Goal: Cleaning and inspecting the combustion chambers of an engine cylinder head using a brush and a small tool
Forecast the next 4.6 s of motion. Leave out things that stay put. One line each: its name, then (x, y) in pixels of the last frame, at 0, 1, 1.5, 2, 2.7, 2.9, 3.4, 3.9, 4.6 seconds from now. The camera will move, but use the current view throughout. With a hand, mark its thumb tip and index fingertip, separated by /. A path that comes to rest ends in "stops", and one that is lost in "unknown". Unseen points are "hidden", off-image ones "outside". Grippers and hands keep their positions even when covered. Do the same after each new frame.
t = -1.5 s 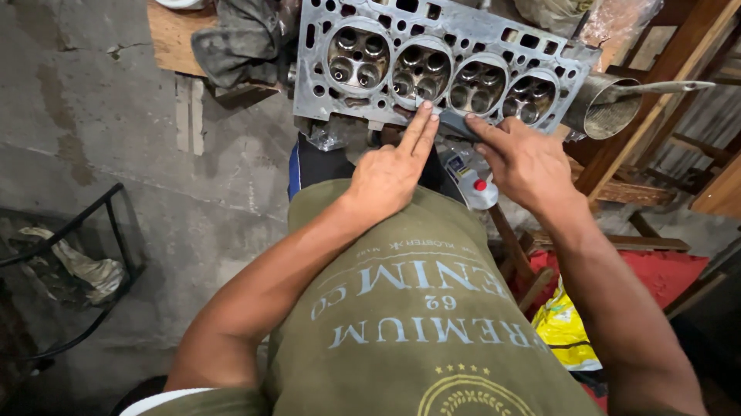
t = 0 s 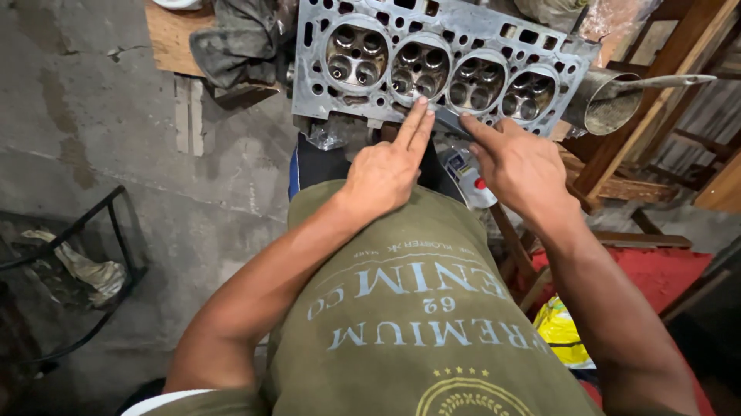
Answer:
gray and red utility knife: (472, 132) (473, 155) (503, 221) (518, 174) (558, 160) (567, 155) (565, 152) stops
left hand: (412, 174)/(430, 113) (425, 146)/(438, 120) (423, 172)/(423, 170) (455, 166)/(477, 150) (498, 177)/(527, 133) (509, 161)/(541, 131) (501, 162)/(537, 129) (498, 167)/(533, 129) (498, 173)/(529, 130)
right hand: (477, 151)/(464, 120) (478, 165)/(464, 142) (594, 269)/(489, 198) (512, 198)/(514, 159) (558, 173)/(558, 142) (566, 169)/(562, 139) stops

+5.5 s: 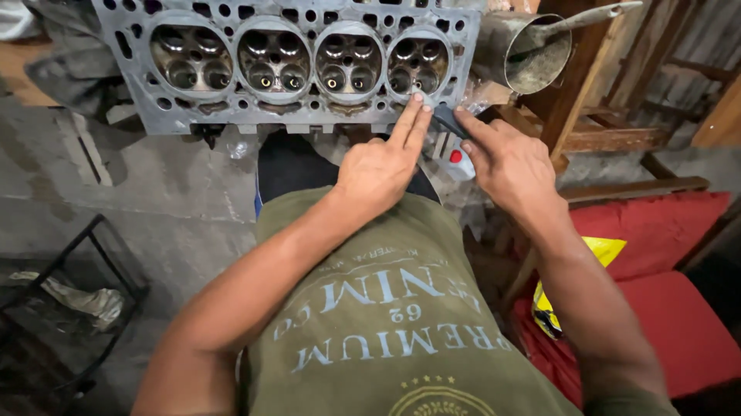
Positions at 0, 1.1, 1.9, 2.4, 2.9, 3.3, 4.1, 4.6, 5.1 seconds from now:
gray and red utility knife: (464, 132) (444, 157) (409, 66) (417, 61) (440, 61) (436, 63) (448, 46) (448, 46) (451, 40)
left hand: (407, 163)/(425, 110) (423, 202)/(456, 171) (369, 197)/(389, 181) (373, 121)/(382, 64) (392, 123)/(382, 56) (380, 114)/(382, 56) (402, 122)/(379, 52) stops
right hand: (467, 148)/(457, 115) (449, 157)/(440, 134) (413, 75)/(394, 34) (414, 62)/(391, 31) (404, 60)/(379, 28) (403, 59)/(384, 23) (427, 50)/(378, 17) (426, 42)/(379, 19) (436, 33)/(379, 13)

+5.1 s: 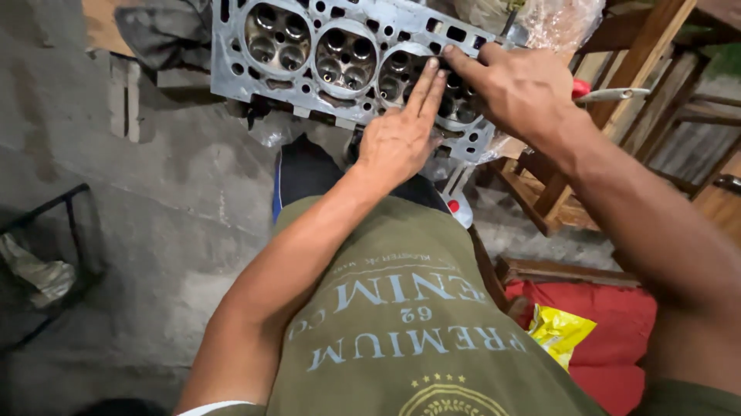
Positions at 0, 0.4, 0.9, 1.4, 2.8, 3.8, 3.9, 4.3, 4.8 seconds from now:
gray and red utility knife: (504, 75) (498, 81) (501, 79) (501, 75) (496, 83) (501, 70) (501, 69) (507, 58) (434, 91)
left hand: (442, 135)/(441, 72) (438, 131)/(441, 70) (442, 137)/(441, 72) (444, 135)/(440, 74) (439, 135)/(439, 73) (426, 123)/(437, 75) (418, 120)/(437, 75) (424, 127)/(437, 76) (410, 135)/(406, 75)
right hand: (495, 66)/(451, 39) (478, 78)/(447, 44) (481, 77)/(449, 42) (492, 64)/(445, 44) (482, 80)/(446, 45) (480, 67)/(444, 44) (485, 72)/(444, 44) (493, 52)/(439, 46) (427, 98)/(416, 51)

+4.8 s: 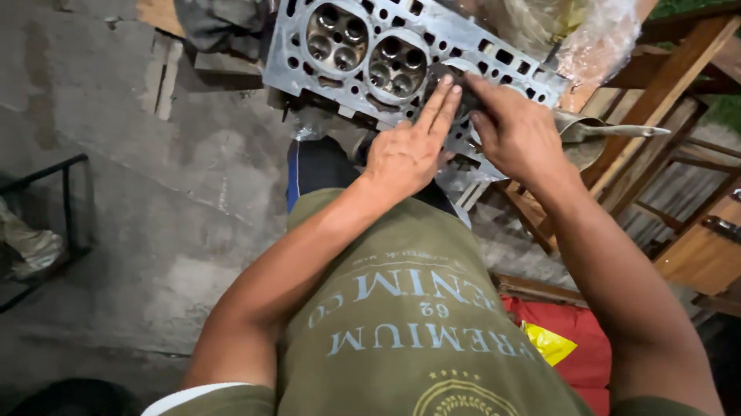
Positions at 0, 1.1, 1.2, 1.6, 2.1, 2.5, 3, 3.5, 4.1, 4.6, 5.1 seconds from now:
gray and red utility knife: (482, 109) (466, 89) (467, 90) (483, 82) (488, 72) (489, 65) (487, 70) (488, 63) (485, 75) (485, 79) (478, 93)
left hand: (448, 147)/(455, 90) (442, 135)/(433, 68) (441, 134)/(433, 68) (439, 134)/(431, 68) (439, 131)/(430, 65) (438, 130)/(430, 62) (438, 131)/(429, 63) (439, 132)/(427, 62) (434, 128)/(429, 63) (433, 128)/(430, 63) (422, 125)/(432, 66)
right hand: (476, 115)/(472, 70) (459, 83)/(450, 50) (462, 85)/(453, 52) (472, 72)/(444, 42) (489, 64)/(442, 36) (477, 56)/(442, 33) (486, 61)/(443, 33) (477, 58)/(441, 32) (469, 74)/(440, 35) (481, 79)/(440, 40) (469, 83)/(444, 45)

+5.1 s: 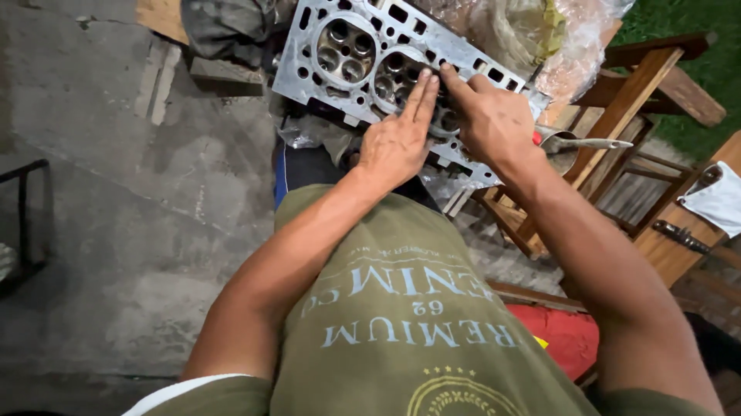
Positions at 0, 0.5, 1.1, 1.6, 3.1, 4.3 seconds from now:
gray and red utility knife: (476, 104) (472, 107) (478, 93) (477, 93) (467, 114) (419, 150)
left hand: (422, 133)/(434, 78) (436, 141)/(434, 78) (436, 138)/(431, 77) (436, 138)/(432, 75) (429, 140)/(431, 81) (393, 175)/(402, 115)
right hand: (468, 95)/(446, 60) (471, 107)/(448, 62) (461, 85)/(447, 55) (468, 92)/(444, 56) (462, 109)/(444, 66) (410, 162)/(413, 122)

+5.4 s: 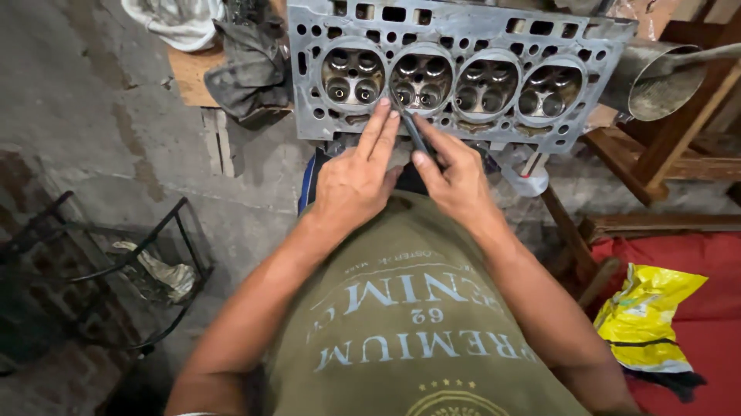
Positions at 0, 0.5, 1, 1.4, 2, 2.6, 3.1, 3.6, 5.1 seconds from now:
gray and red utility knife: (421, 148) (418, 148) (433, 152) (418, 163) (391, 136) (392, 135) (398, 131) (438, 143) (407, 114)
left hand: (396, 171)/(396, 114) (374, 171)/(377, 115) (368, 162)/(370, 123) (367, 154)/(366, 133) (354, 157)/(365, 122) (351, 158)/(364, 124) (353, 159)/(366, 127) (358, 159)/(368, 128) (361, 157)/(370, 126)
right hand: (418, 158)/(418, 120) (411, 158)/(413, 122) (431, 151)/(439, 112) (419, 168)/(422, 135) (389, 138)/(397, 111) (388, 137)/(395, 110) (396, 136)/(402, 107) (439, 142)/(449, 109) (404, 117)/(399, 74)

